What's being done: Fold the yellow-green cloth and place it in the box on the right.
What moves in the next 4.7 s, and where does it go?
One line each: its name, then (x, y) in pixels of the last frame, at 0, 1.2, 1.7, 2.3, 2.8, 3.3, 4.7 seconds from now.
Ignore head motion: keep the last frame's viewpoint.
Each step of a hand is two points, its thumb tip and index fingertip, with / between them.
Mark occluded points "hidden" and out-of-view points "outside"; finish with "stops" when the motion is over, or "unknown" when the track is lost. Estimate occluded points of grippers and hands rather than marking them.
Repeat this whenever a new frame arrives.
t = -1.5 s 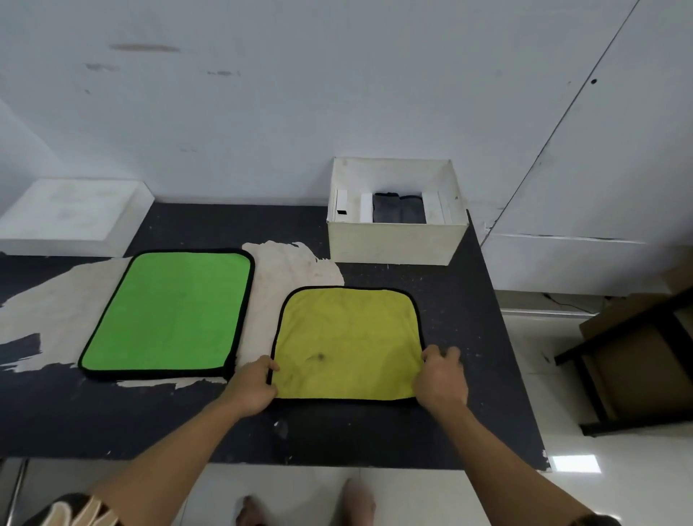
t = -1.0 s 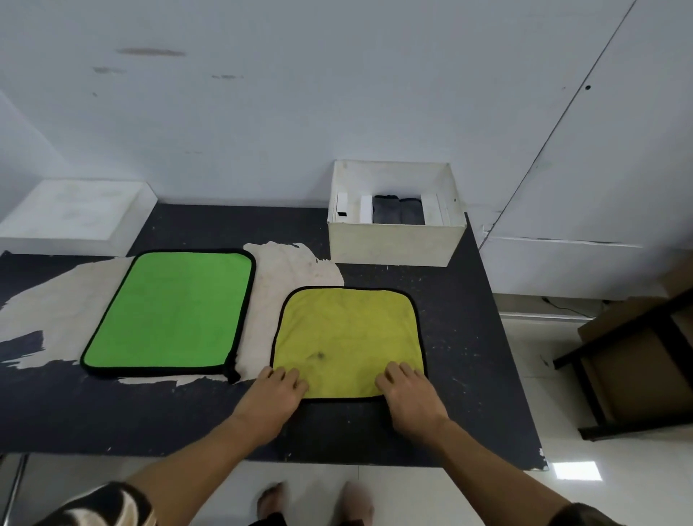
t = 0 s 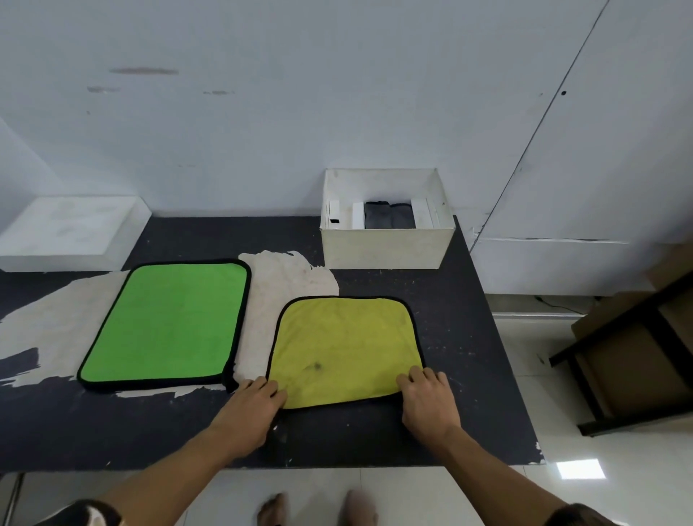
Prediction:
yellow-green cloth with dark grey back: (344, 350) (347, 344) (347, 338) (346, 337) (344, 338) (344, 336) (353, 353)
left hand: (265, 412)/(280, 400) (283, 320)/(283, 324) (281, 313)/(280, 317) (271, 345)/(261, 330) (275, 357)/(265, 354) (278, 350)/(265, 344) (309, 372)/(310, 333)
right hand: (412, 397)/(404, 389) (414, 329)/(411, 322) (418, 314)/(414, 307) (419, 335)/(426, 323) (410, 346)/(418, 353) (405, 334)/(413, 343) (420, 342)/(428, 353)

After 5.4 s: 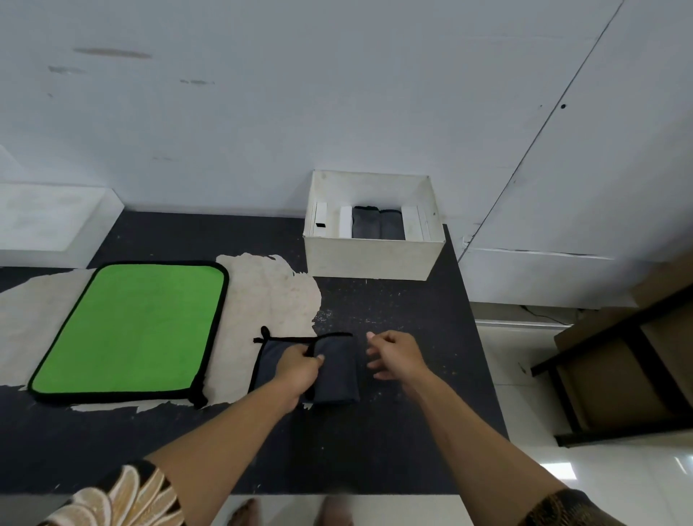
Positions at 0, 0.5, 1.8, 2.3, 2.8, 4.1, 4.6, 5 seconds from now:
yellow-green cloth with dark grey back: (323, 370) (300, 371) (293, 367) (292, 368) (295, 370) (303, 372) (290, 363) (285, 372)
left hand: (322, 355)/(323, 353) (268, 361)/(267, 361) (257, 366)/(260, 368) (253, 365)/(251, 365) (270, 385)/(279, 352) (284, 388)/(285, 353) (299, 341)/(304, 355) (276, 365)/(275, 363)
right hand: (370, 333)/(368, 345) (362, 356)/(364, 363) (321, 389)/(325, 382) (328, 389)/(327, 385) (322, 375)/(335, 367) (338, 378)/(337, 364) (292, 376)/(285, 360) (317, 380)/(317, 370)

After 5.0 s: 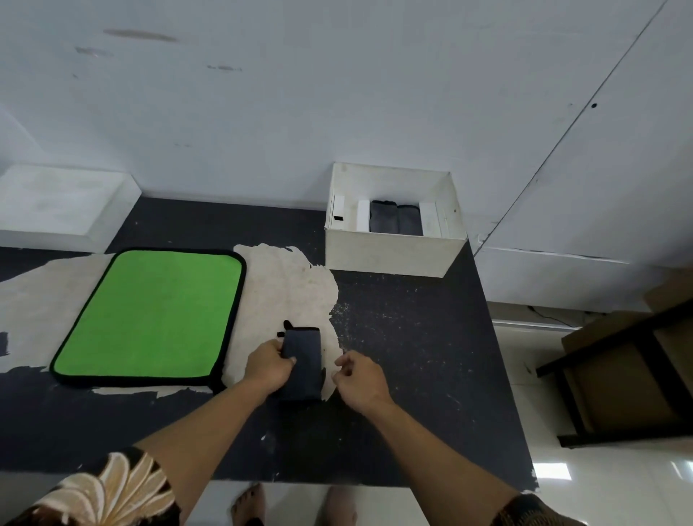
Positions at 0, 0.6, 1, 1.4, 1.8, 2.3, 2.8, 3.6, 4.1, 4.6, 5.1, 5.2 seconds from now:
yellow-green cloth with dark grey back: (302, 364) (299, 363) (299, 362) (294, 343) (331, 299) (391, 251) (415, 209) (423, 229) (426, 220) (432, 217) (425, 218) (425, 218)
left hand: (294, 357)/(293, 354) (284, 353)/(275, 350) (284, 355)/(280, 354) (282, 329)/(284, 329) (318, 291)/(325, 287) (377, 238)/(383, 234) (405, 204)/(407, 205) (423, 220)/(410, 221) (427, 200)/(418, 205) (430, 214)/(417, 202) (416, 218)/(419, 209) (408, 216)/(409, 208)
right hand: (335, 373)/(335, 363) (308, 380)/(319, 357) (304, 361)/(320, 355) (286, 340)/(298, 334) (326, 290)/(335, 288) (384, 239)/(400, 234) (418, 196)/(427, 180) (451, 192)/(450, 180) (452, 192)/(457, 187) (453, 201)/(462, 187) (442, 214)/(453, 201) (434, 217)/(445, 203)

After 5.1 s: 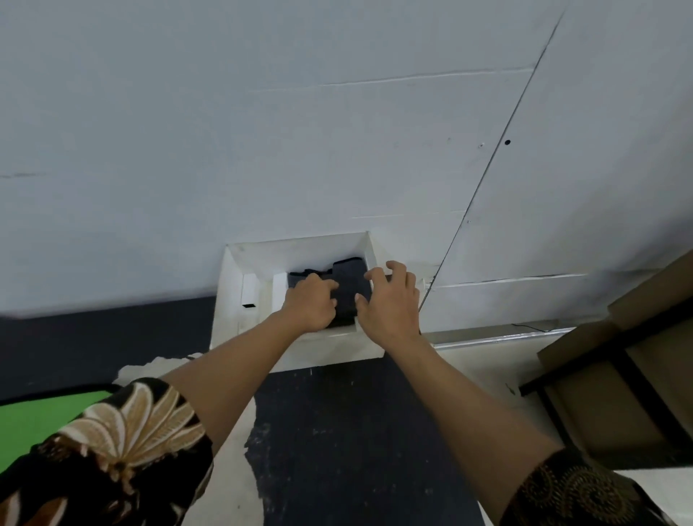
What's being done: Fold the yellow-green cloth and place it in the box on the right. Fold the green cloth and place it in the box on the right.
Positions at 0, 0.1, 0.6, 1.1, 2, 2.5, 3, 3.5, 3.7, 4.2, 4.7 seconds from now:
green cloth with grey back: (38, 425) (38, 425) (38, 425) (38, 425) (73, 465) (76, 464) (74, 463) (66, 454) (63, 454) (65, 448) (73, 456)
left hand: (332, 299)/(336, 283) (318, 304)/(322, 289) (147, 414)/(149, 376) outside outside outside outside outside outside outside outside
right hand: (358, 295)/(369, 276) (346, 304)/(358, 283) (221, 415)/(241, 380) outside/(111, 497) outside outside outside/(72, 517) outside outside outside outside

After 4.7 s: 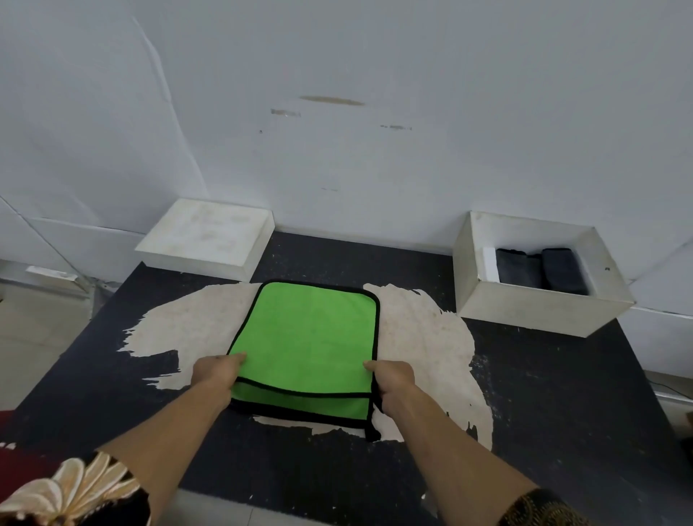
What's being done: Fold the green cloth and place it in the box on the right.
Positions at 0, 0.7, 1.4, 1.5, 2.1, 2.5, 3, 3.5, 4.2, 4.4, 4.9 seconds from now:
green cloth with grey back: (307, 339) (304, 341) (309, 306) (320, 306) (426, 355) (488, 324) (480, 384) (481, 394) (485, 397) (486, 399) (487, 390)
left hand: (247, 357)/(238, 364) (243, 343)/(240, 341) (256, 295)/(265, 285) (261, 292)/(279, 276) (361, 320)/(377, 297) (424, 288)/(426, 261) (407, 417)/(405, 398) (397, 437)/(399, 418) (396, 443)/(408, 424) (399, 437)/(408, 425) (406, 414)/(405, 409)
right hand: (359, 373)/(361, 374) (356, 355)/(360, 356) (381, 286)/(380, 285) (401, 283)/(397, 280) (527, 370)/(512, 342) (588, 330)/(598, 299) (551, 439)/(544, 417) (570, 450)/(561, 425) (581, 455)/(566, 453) (580, 462)/(561, 454) (543, 463)/(558, 437)

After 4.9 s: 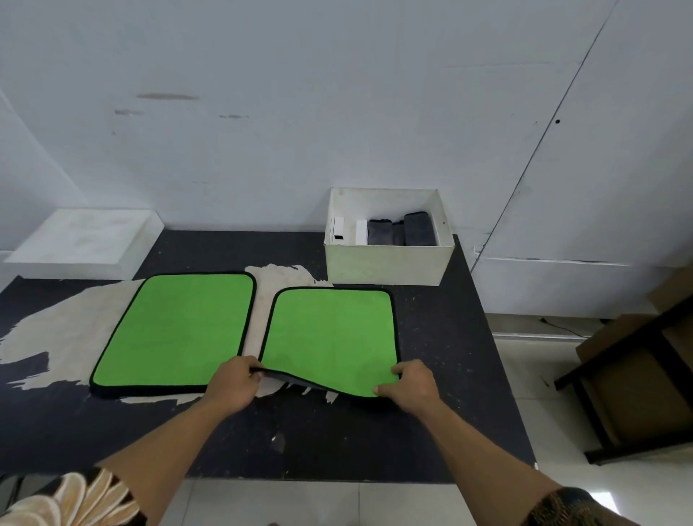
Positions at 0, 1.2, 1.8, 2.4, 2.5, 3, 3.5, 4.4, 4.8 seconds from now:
green cloth with grey back: (330, 338) (325, 358) (328, 339) (328, 337) (329, 339) (328, 333) stops
left hand: (258, 371)/(261, 368) (245, 411)/(255, 406) (256, 337)/(264, 334) (275, 324)/(272, 331) (275, 326)/(274, 332) (273, 322)/(270, 325) (276, 335)/(265, 330) (272, 348)/(268, 351) (275, 343)/(267, 346)
right hand: (372, 390)/(397, 370) (400, 418)/(395, 408) (392, 324)/(396, 329) (386, 321)/(393, 317) (387, 329)/(391, 325) (389, 322)/(395, 316) (389, 330)/(398, 325) (395, 348)/(397, 355) (396, 345)/(404, 358)

